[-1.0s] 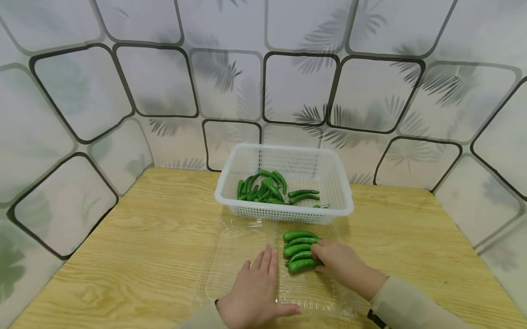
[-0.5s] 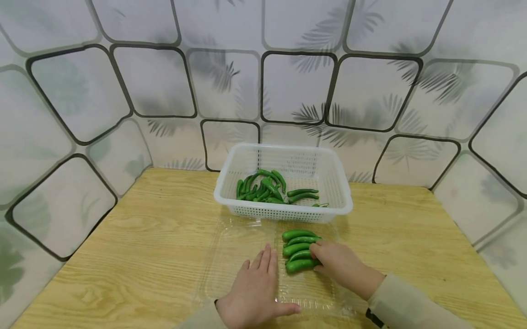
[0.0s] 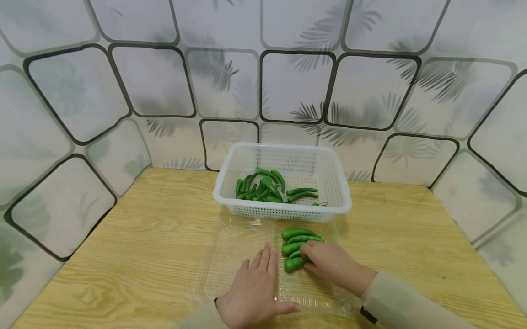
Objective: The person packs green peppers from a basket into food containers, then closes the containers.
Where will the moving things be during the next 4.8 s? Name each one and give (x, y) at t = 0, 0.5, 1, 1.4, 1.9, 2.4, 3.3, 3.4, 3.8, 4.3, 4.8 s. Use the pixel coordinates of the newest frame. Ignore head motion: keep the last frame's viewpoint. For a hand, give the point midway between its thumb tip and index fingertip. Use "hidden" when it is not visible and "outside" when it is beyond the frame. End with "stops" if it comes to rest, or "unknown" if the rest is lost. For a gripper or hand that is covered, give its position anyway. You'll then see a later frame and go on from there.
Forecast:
right hand: (305, 264) (304, 264) (302, 247) (311, 219) (312, 201) (307, 200) (310, 207) (311, 207) (310, 209) (309, 204) (309, 205)

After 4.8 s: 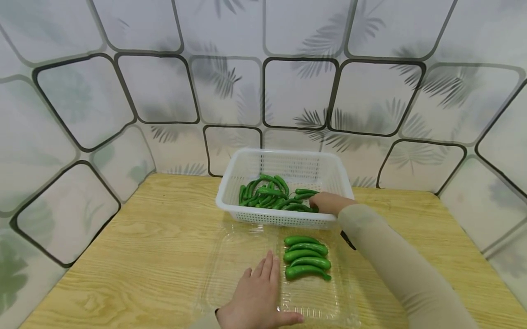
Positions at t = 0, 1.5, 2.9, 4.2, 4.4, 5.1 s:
bunch of long green peppers: (299, 207) (303, 199) (314, 204) (320, 204) (321, 205) (321, 215)
right hand: (312, 211) (303, 199) (318, 203) (326, 204) (327, 206) (329, 214)

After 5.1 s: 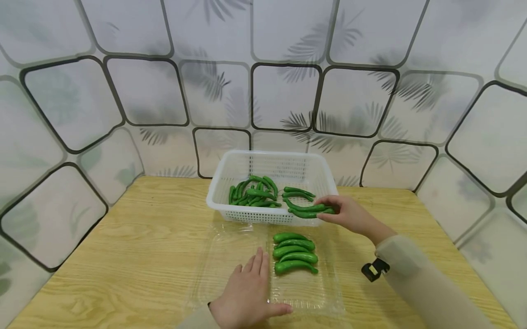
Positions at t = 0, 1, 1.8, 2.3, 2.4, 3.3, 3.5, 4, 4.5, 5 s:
bunch of long green peppers: (308, 211) (305, 225) (301, 241) (300, 253) (300, 255) (296, 273) stops
right hand: (315, 210) (313, 225) (312, 240) (309, 250) (308, 252) (302, 270) (301, 274) (306, 280) stops

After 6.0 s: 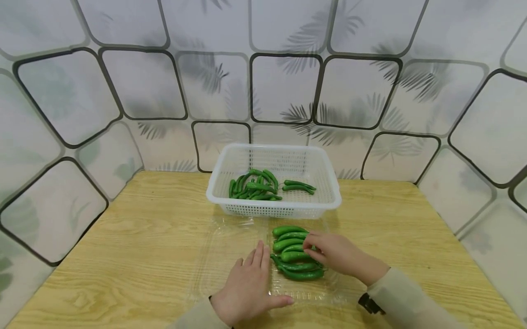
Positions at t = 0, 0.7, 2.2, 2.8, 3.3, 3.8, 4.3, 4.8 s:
right hand: (305, 253) (304, 210) (297, 189) (297, 189) (297, 185) (296, 185) (298, 188) (299, 196)

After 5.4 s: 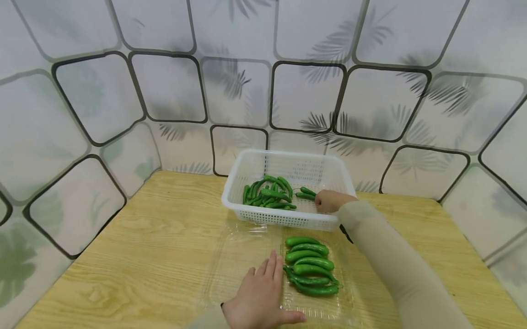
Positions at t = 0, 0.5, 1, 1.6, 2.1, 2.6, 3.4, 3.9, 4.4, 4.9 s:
pair of slim dark green peppers: (308, 194) (310, 204) (309, 205) (311, 203) (310, 208) (311, 208) (316, 203) (317, 201) stops
right hand: (316, 208) (318, 210) (314, 210) (316, 211) (317, 214) (317, 212) (324, 207) stops

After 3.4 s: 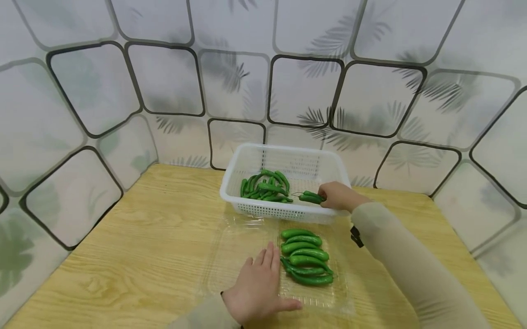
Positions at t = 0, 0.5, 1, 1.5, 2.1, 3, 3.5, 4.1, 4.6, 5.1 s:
pair of slim dark green peppers: (313, 197) (314, 195) (315, 194) (316, 193) (316, 191) (316, 198) (319, 207) (320, 221) (317, 238) (315, 253)
right hand: (320, 201) (321, 200) (321, 199) (322, 198) (322, 195) (321, 201) (325, 210) (325, 225) (322, 243) (322, 255)

